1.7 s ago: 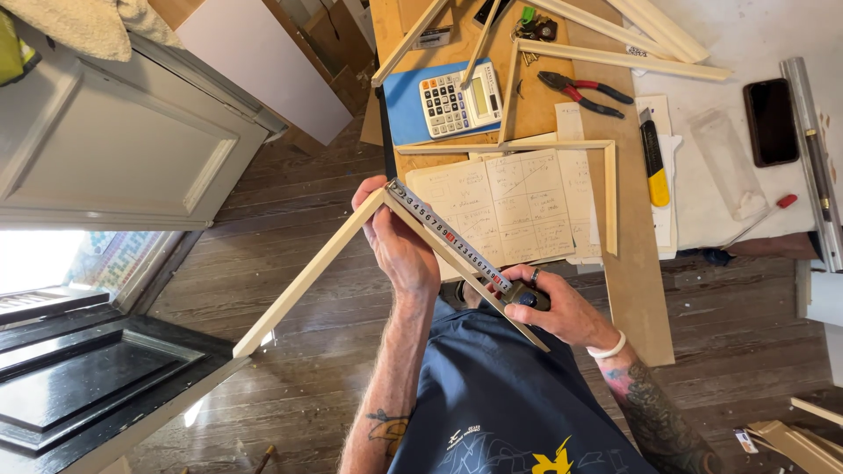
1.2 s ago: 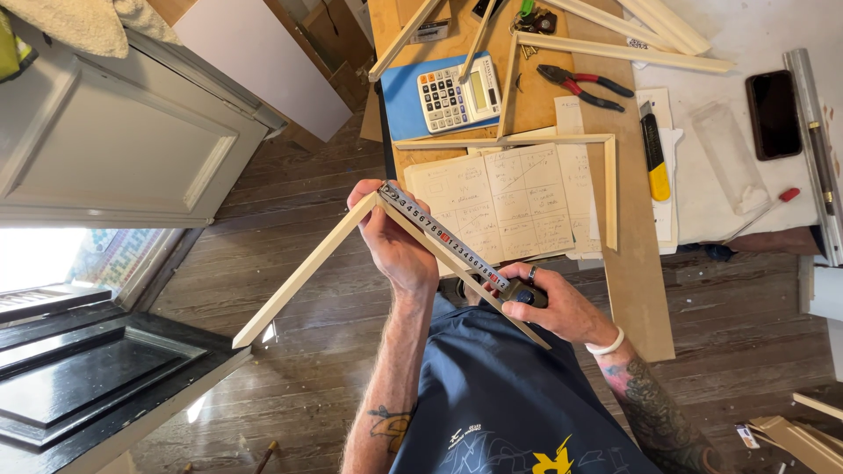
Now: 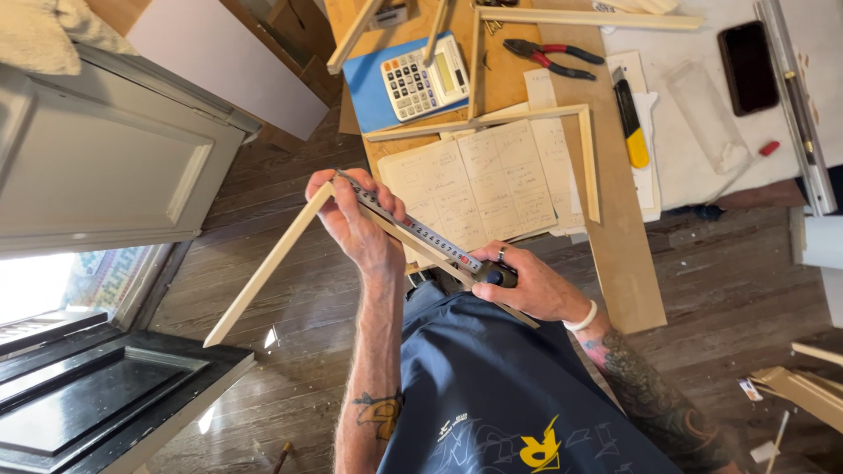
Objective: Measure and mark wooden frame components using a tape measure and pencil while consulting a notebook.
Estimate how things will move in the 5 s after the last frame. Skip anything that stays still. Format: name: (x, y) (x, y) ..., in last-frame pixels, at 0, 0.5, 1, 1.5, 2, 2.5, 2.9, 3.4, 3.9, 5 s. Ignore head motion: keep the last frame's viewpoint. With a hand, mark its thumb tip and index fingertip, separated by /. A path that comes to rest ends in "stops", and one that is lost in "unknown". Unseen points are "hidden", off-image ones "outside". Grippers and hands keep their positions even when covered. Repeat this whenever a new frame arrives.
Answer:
L-shaped wooden frame piece: (321, 196) (326, 182) (317, 179) (299, 163) (319, 157) (325, 159) (329, 165) (328, 166) (328, 165) (323, 170)
tape measure: (428, 237) (424, 228) (419, 226) (409, 214) (415, 213) (399, 196) (377, 174) (367, 168) (365, 167) (371, 178)
left hand: (334, 182)/(328, 172) (338, 170)/(328, 157) (329, 165)/(322, 157) (311, 147)/(305, 140) (339, 145)/(322, 129) (342, 146)/(331, 115) (353, 152)/(341, 131) (349, 160)/(336, 143) (349, 163)/(342, 140) (358, 163)/(329, 139)
right hand: (474, 290)/(471, 263) (466, 283)/(466, 260) (460, 281)/(460, 255) (459, 272)/(457, 246) (458, 274)/(455, 252) (442, 253)/(439, 232) (423, 239)/(421, 214) (415, 235)/(414, 210) (417, 237)/(418, 211) (414, 241)/(412, 204)

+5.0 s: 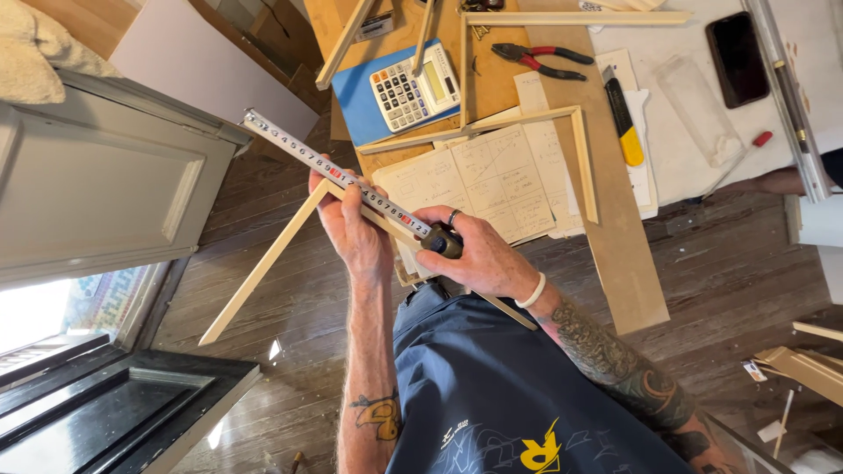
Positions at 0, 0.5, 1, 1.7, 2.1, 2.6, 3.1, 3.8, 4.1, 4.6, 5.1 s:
L-shaped wooden frame piece: (320, 192) (243, 194) (205, 187) (224, 191) (235, 196) (251, 195) (259, 195) (266, 210) (265, 211) (258, 210) (258, 211)
tape measure: (369, 198) (345, 212) (357, 222) (349, 217) (355, 221) (369, 226) (380, 229) (384, 239) (383, 241) (376, 240) (373, 241)
left hand: (355, 183)/(324, 160) (277, 179)/(246, 159) (235, 178)/(230, 176) (264, 180)/(249, 189) (268, 181)/(245, 177) (287, 185)/(252, 171) (292, 186)/(266, 161) (300, 201)/(285, 179) (300, 201)/(290, 180) (292, 202)/(285, 183) (289, 205)/(279, 180)
right hand: (416, 259)/(411, 221) (489, 297)/(480, 263) (544, 301)/(528, 287) (528, 298)/(526, 283) (528, 304)/(529, 291) (524, 313)/(523, 305) (528, 312)/(527, 302) (537, 315)/(534, 314) (536, 318)/(529, 324) (536, 319)/(531, 329) (529, 318)/(524, 324)

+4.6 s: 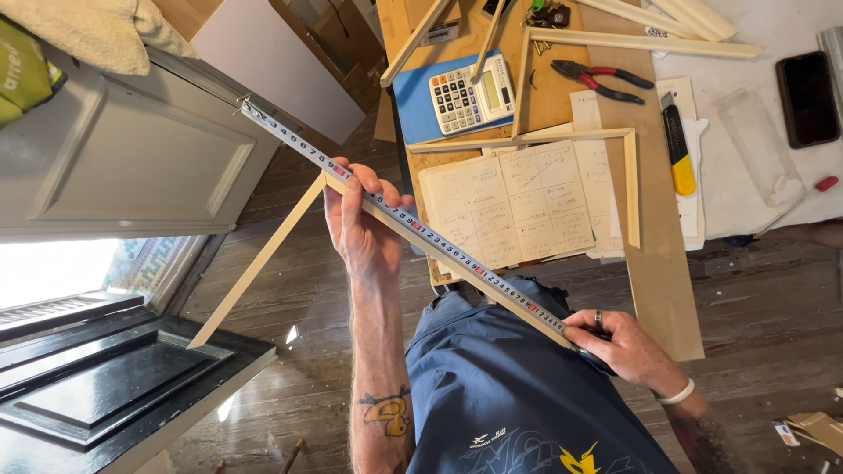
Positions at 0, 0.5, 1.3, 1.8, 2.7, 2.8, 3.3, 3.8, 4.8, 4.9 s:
right hand: (568, 331)/(561, 341) (561, 329)/(554, 335) (560, 325)/(553, 333) (563, 327)/(557, 335) (561, 323)/(554, 329) (559, 323)/(553, 330) (555, 331)/(552, 332) (546, 335)/(545, 319) (544, 328)/(545, 327) (545, 325)/(545, 327)

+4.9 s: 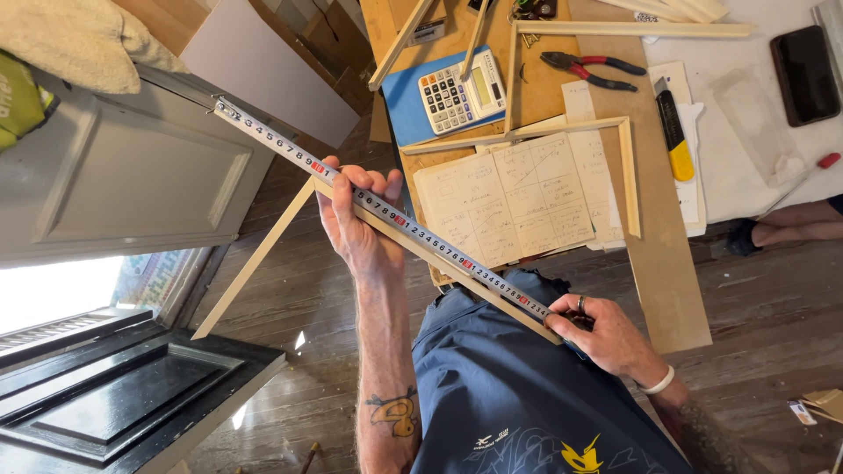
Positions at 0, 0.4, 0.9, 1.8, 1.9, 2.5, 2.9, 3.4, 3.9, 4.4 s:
L-shaped wooden frame piece: (310, 187) (312, 188) (304, 185) (266, 169) (264, 168) (301, 175) (325, 199) stops
tape measure: (406, 224) (407, 222) (396, 221) (381, 208) (380, 207) (393, 191) (399, 196) stops
left hand: (339, 181)/(333, 160) (342, 181)/(335, 159) (330, 182)/(324, 159) (300, 161)/(285, 138) (295, 161)/(282, 138) (321, 163)/(310, 151) (339, 185)/(330, 182) (333, 192)/(322, 187) (334, 190)/(324, 187) (339, 187)/(332, 183)
right hand: (547, 321)/(548, 323) (550, 321)/(548, 325) (556, 324)/(551, 326) (563, 303)/(559, 310) (566, 307)/(559, 310) (549, 270)/(548, 241) (538, 227)/(530, 204) (578, 223)/(566, 199) (556, 223)/(547, 204) (560, 218)/(543, 206)

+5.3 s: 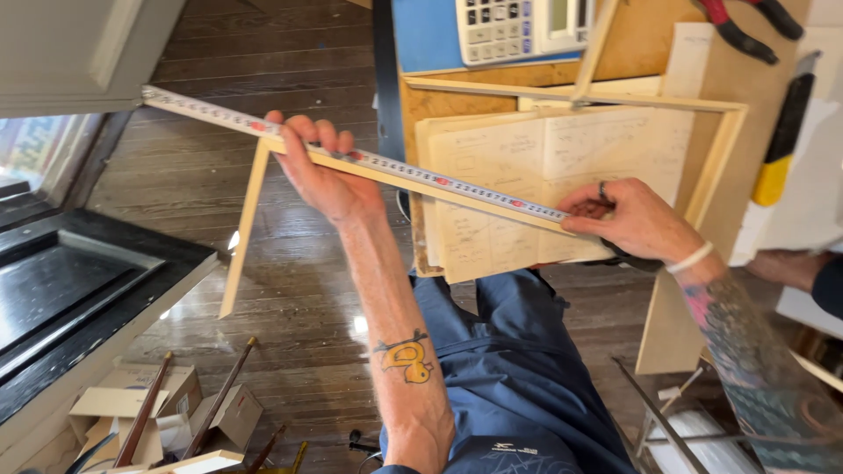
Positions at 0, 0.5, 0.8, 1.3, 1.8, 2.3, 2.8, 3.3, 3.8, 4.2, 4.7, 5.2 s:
L-shaped wooden frame piece: (265, 147) (265, 152) (268, 155) (273, 149) (269, 154) (268, 167) (290, 173) (284, 163) (271, 148) (235, 114) (237, 136) (245, 158)
tape measure: (395, 167) (392, 171) (396, 167) (391, 161) (393, 166) (391, 176) (412, 186) (411, 179) (394, 168) (399, 166) (429, 182) (426, 191)
left hand: (286, 131)/(278, 115) (282, 135)/(278, 119) (281, 134)/(280, 124) (278, 143)/(279, 118) (276, 151)/(283, 119) (275, 152)/(298, 162) (283, 160)/(297, 176) (281, 147)/(301, 169) (270, 133)/(289, 151) (242, 122)/(271, 144) (229, 127)/(255, 146) (244, 150)/(263, 167)
right hand: (564, 225)/(558, 214) (563, 228)/(558, 218) (564, 210)/(559, 199) (516, 196)/(515, 186) (519, 199)/(514, 191) (514, 201)/(515, 186) (555, 219)/(553, 201) (581, 225)/(576, 212) (594, 225)/(583, 208) (583, 222)/(570, 209) (578, 221)/(565, 209) (572, 227)/(565, 216)

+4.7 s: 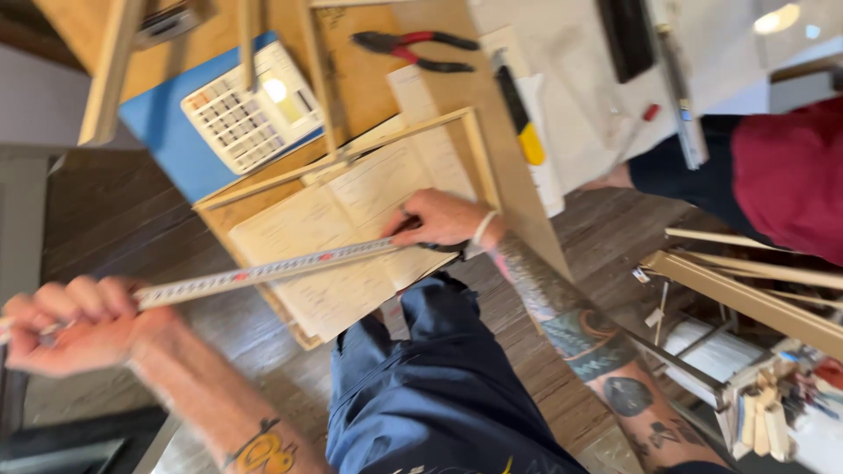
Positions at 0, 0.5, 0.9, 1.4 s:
L-shaped wooden frame piece: (26, 329) (42, 343) (38, 344) (10, 371)
tape measure: (237, 278) (236, 287) (222, 293) (188, 314)
left hand: (10, 327)/(53, 327) (35, 338)/(69, 340) (20, 355)/(67, 339) (23, 365)/(60, 363)
right hand: (395, 243)/(385, 238) (390, 251)/(386, 243) (403, 255)/(388, 235) (401, 262)/(389, 240)

